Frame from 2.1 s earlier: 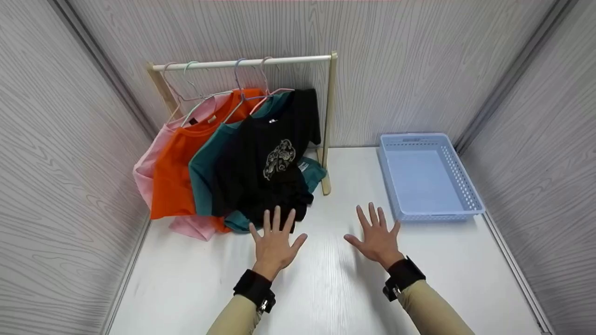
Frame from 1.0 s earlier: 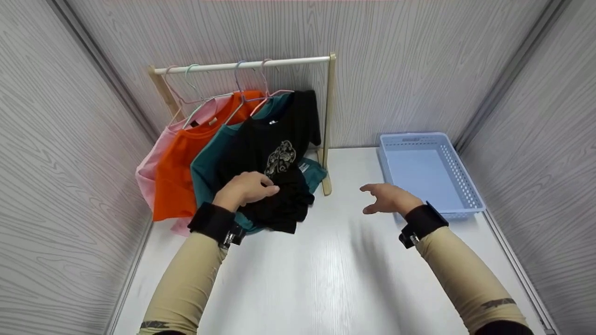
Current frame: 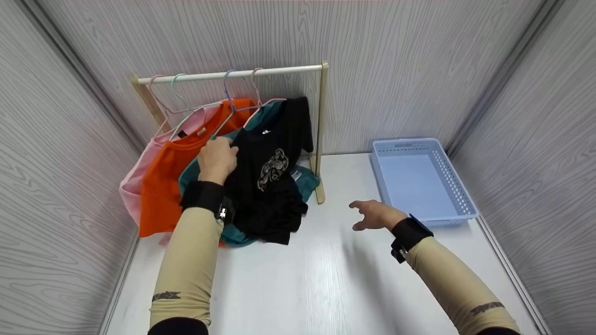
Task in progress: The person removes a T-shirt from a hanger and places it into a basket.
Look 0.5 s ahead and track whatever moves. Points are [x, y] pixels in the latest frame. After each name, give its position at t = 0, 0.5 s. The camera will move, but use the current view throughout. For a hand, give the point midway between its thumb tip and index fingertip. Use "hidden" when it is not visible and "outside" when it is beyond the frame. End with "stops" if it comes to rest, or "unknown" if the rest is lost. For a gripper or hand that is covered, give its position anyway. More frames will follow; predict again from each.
left hand: [230, 141] [211, 133]

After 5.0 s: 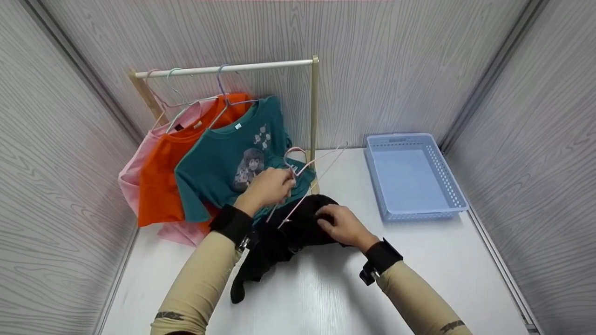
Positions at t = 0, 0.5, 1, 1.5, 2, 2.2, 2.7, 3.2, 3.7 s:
black T-shirt: [293, 234] [298, 235] [299, 232] [294, 247] [293, 257] [294, 258] [296, 256] [296, 252] [295, 250]
pink wire hanger: [300, 179] [299, 180] [300, 183] [291, 192] [271, 196] [270, 187] [287, 136] [294, 121] [295, 120]
left hand: [290, 179] [298, 168] [301, 166] [294, 169] [273, 170] [273, 155] [285, 102] [292, 88] [285, 102]
right hand: [313, 214] [308, 232] [287, 242] [291, 257] [332, 244] [341, 244] [350, 254] [350, 253] [344, 255]

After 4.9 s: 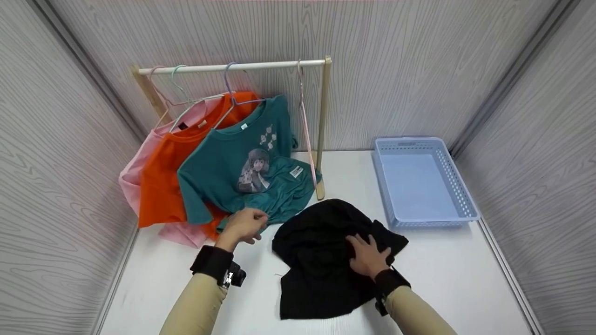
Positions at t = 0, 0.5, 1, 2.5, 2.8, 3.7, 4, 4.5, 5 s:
black T-shirt: hidden [329, 259] [333, 233] [409, 195] [417, 192] [409, 196] stops

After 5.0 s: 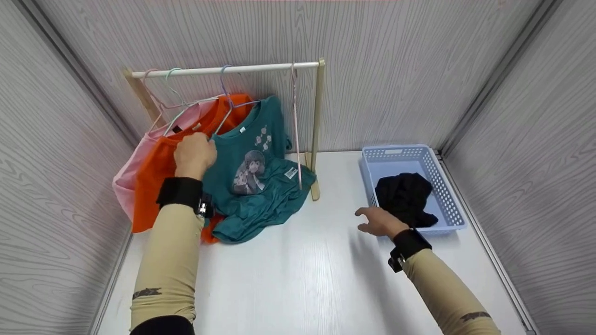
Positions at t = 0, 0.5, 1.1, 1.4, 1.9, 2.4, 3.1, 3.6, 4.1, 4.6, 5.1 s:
teal printed T-shirt: [247, 169] [249, 168] [238, 187] [238, 206] [266, 214] [297, 225] [304, 235] [307, 232] [308, 229] [304, 234] [305, 236]
blue wire hanger: [232, 107] [232, 102] [216, 130] [224, 167] [268, 192] [305, 186] [301, 204] [296, 208] [297, 204] [315, 198] [329, 196]
left hand: [207, 140] [206, 131] [176, 150] [182, 178] [225, 193] [260, 194] [291, 205] [276, 207] [278, 207] [294, 199] [316, 194]
right hand: [354, 215] [361, 222] [362, 228] [359, 227] [332, 212] [346, 205] [345, 211] [360, 208] [359, 204] [333, 207] [320, 217]

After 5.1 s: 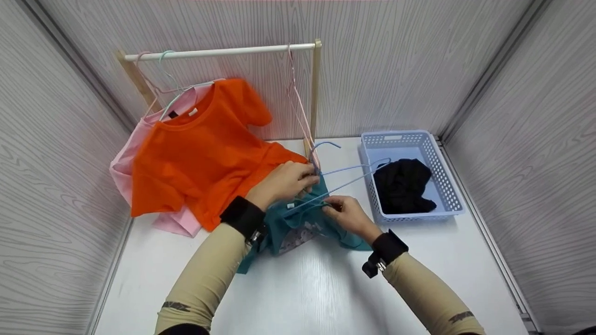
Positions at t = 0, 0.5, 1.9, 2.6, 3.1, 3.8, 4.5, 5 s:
teal printed T-shirt: [303, 221] [305, 225] [302, 232] [290, 241] [290, 240] stops
blue wire hanger: [326, 181] [322, 191] [316, 183] [300, 190] [238, 172] [265, 120] [290, 108] [290, 108]
left hand: [313, 179] [309, 188] [317, 171] [289, 186] [244, 155] [261, 85] [277, 100] [259, 172]
right hand: [317, 202] [330, 215] [292, 254] [338, 234] [345, 231] [347, 232] [337, 240] [297, 244]

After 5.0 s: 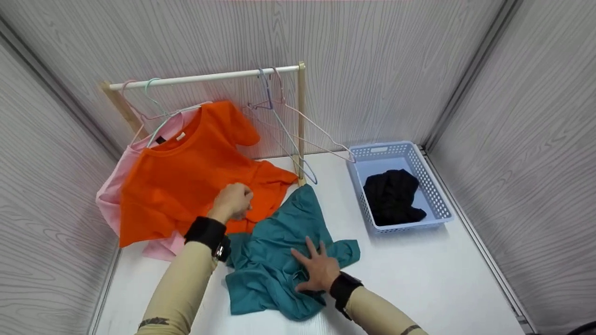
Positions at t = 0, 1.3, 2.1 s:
teal printed T-shirt: [284, 256] [313, 243] [386, 169]
left hand: [250, 192] [240, 228] [231, 228]
right hand: [293, 263] [327, 215] [409, 141]

